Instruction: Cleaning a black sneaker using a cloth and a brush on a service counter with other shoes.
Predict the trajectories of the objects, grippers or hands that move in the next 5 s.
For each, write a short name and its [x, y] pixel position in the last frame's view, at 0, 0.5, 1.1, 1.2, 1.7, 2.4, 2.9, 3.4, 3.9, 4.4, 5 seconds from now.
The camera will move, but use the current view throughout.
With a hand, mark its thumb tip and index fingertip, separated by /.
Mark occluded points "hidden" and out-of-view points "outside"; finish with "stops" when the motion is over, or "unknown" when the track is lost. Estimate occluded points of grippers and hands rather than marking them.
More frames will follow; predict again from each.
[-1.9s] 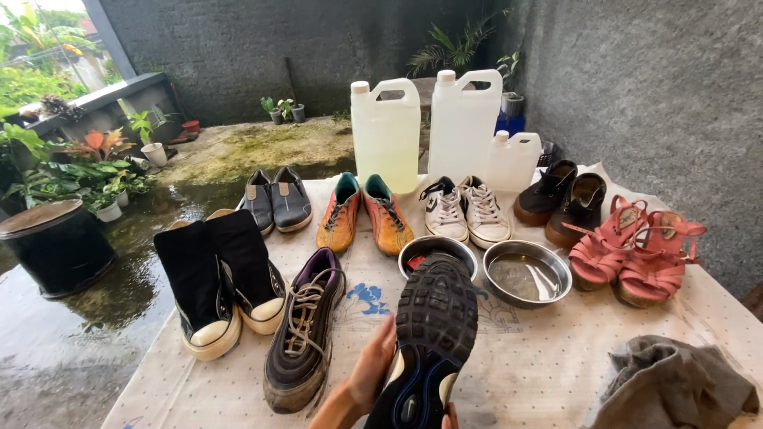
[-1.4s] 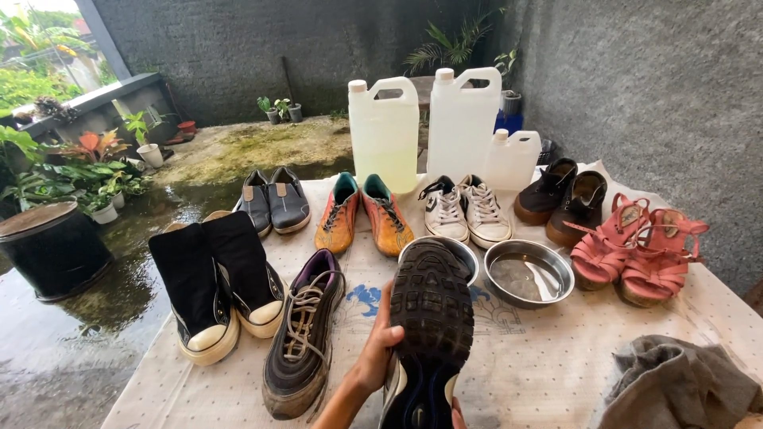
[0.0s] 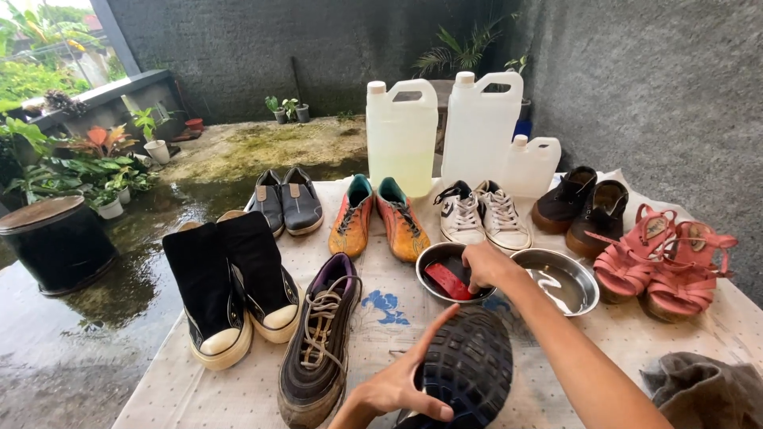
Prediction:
black sneaker with blue-lined sole: [455, 384] [465, 395] [465, 401] [466, 398] [461, 394] [462, 398] [466, 404] stops
black scrub brush: [459, 267] [463, 266] [461, 273] [460, 273] [462, 262] [468, 264] stops
left hand: [448, 409]/[458, 306] [466, 406]/[469, 325] [462, 402]/[467, 329] [460, 396]/[451, 320] [466, 410]/[458, 390] outside/[453, 357] outside/[454, 368] outside/[457, 370] stops
right hand: [470, 297]/[466, 267] [466, 283]/[474, 266] [470, 292]/[465, 263] [469, 294]/[459, 260] [463, 278]/[458, 254] [468, 280]/[470, 248] [473, 280]/[475, 247] stops

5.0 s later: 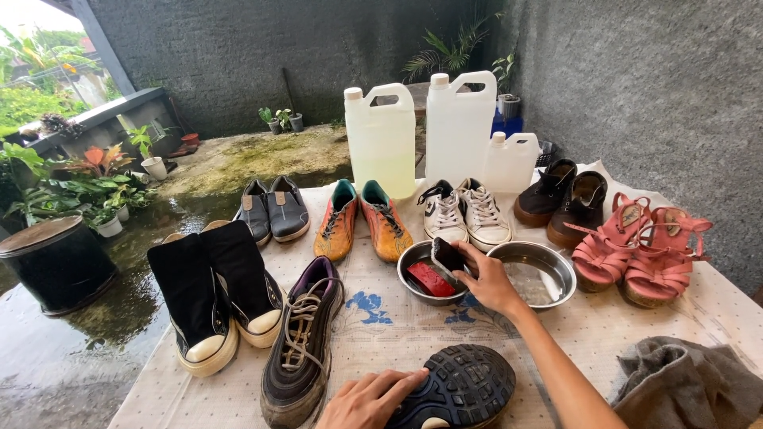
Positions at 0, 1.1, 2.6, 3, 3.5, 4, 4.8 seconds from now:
black scrub brush: [449, 256] [449, 258] [449, 258] [449, 257] [447, 253] [449, 240] [435, 240]
left hand: outside/[427, 367] outside/[427, 369] outside/[427, 370] outside/[428, 369] [425, 427]/[431, 372] [418, 419]/[430, 372] [419, 412]/[431, 370]
right hand: [452, 275]/[451, 243] [451, 275]/[451, 244] [449, 275]/[450, 244] [449, 275]/[450, 243] [448, 274]/[452, 240] [458, 251]/[436, 229] [456, 258]/[427, 240]

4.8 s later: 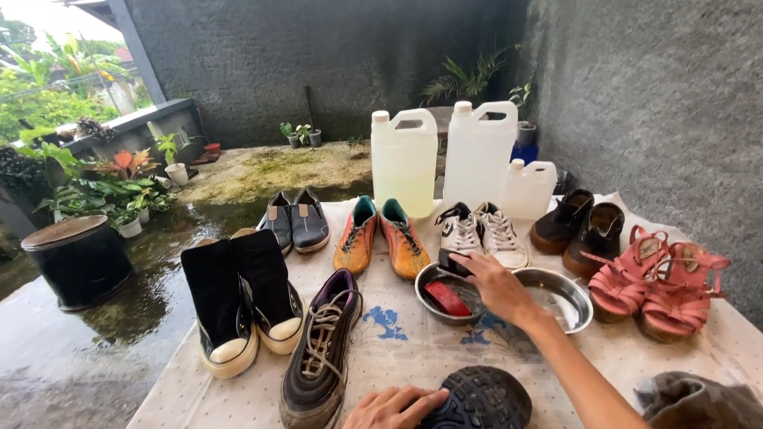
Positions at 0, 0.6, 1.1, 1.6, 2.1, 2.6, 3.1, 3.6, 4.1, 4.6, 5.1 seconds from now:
black scrub brush: [455, 262] [452, 283] [459, 282] [461, 267] [459, 280] [465, 270] [467, 274] [471, 266] [470, 260] [498, 257] [544, 294]
left hand: outside/[449, 389] [422, 423]/[447, 392] outside/[447, 390] outside/[449, 387] outside/[448, 388] outside/[448, 392] outside/[449, 392] stops
right hand: [475, 282]/[448, 262] [474, 289]/[447, 271] [476, 291]/[451, 271] [478, 282]/[456, 262] [474, 287]/[459, 262] [468, 284]/[467, 254] [473, 284]/[464, 257] [473, 287]/[464, 255] [468, 282]/[462, 250] [499, 275]/[492, 247] [550, 308]/[541, 289]

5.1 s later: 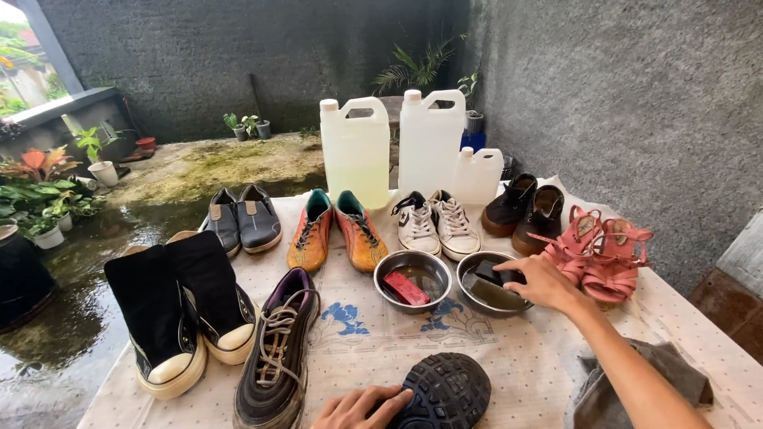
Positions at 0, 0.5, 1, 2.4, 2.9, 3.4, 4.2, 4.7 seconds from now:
right hand: [503, 287]/[494, 269] [501, 291]/[493, 273] [500, 280]/[495, 245] [505, 281]/[512, 248] [504, 283]/[511, 250] [503, 283]/[510, 251] [501, 282]/[507, 250] [501, 280]/[515, 247]

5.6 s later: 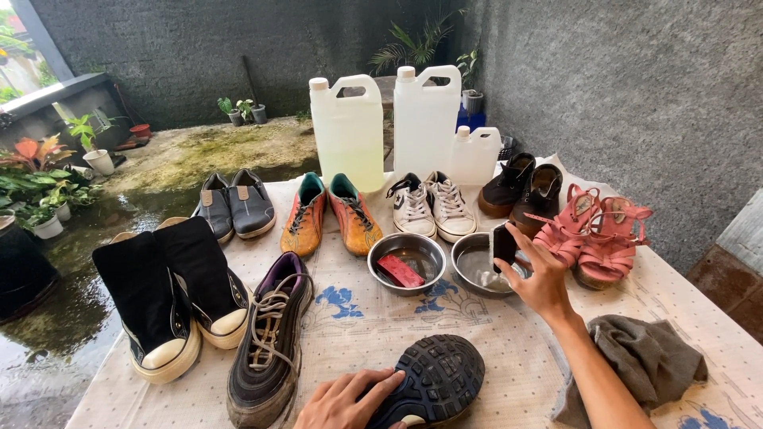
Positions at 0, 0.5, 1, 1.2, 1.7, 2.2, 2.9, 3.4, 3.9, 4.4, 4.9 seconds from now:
black scrub brush: [504, 245] [500, 244] [489, 243] [492, 232] [494, 232] [497, 235] [495, 245] [494, 255] [451, 332] [450, 367] [465, 370]
left hand: [406, 421]/[402, 370] [407, 419]/[404, 369] [407, 421]/[406, 370] [406, 418]/[405, 370] [405, 422]/[405, 370] [413, 417]/[407, 369] [412, 420]/[406, 368] [408, 423]/[407, 371] [410, 426]/[406, 375] [414, 428]/[407, 376] [420, 421]/[414, 399]
right hand: [496, 260]/[510, 227] [493, 259]/[504, 224] [495, 248]/[472, 223] [496, 247]/[472, 213] [497, 253]/[468, 221] [502, 245]/[476, 220] [503, 251]/[479, 229] [504, 260]/[483, 236] [474, 349]/[442, 310] [430, 385]/[431, 346] [450, 374]/[451, 333]

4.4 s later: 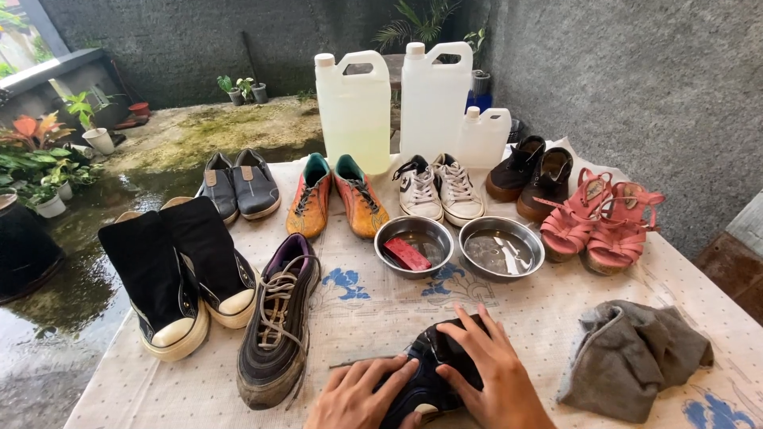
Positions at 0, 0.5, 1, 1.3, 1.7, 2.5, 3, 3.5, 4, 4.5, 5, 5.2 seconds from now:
black scrub brush: [459, 352] [474, 355] [453, 357] [446, 354] [462, 331] [455, 329] [474, 334] [478, 350] [471, 369] [475, 374] [479, 360] [476, 345]
left hand: [423, 411]/[416, 360] [430, 404]/[423, 382] [435, 419]/[421, 380] [432, 419]/[421, 380] [432, 418]/[420, 379] [433, 417]/[420, 379] [430, 417]/[420, 380] [427, 413]/[420, 375] stops
right hand: [439, 369]/[440, 330] [459, 359]/[461, 318] [438, 364]/[439, 326] [427, 360]/[428, 326] [435, 345]/[444, 310] [426, 346]/[434, 309] [452, 349]/[456, 314] [460, 353]/[463, 319] [461, 373]/[462, 337] [463, 386]/[461, 347] [460, 380]/[457, 341] [455, 371]/[450, 332]

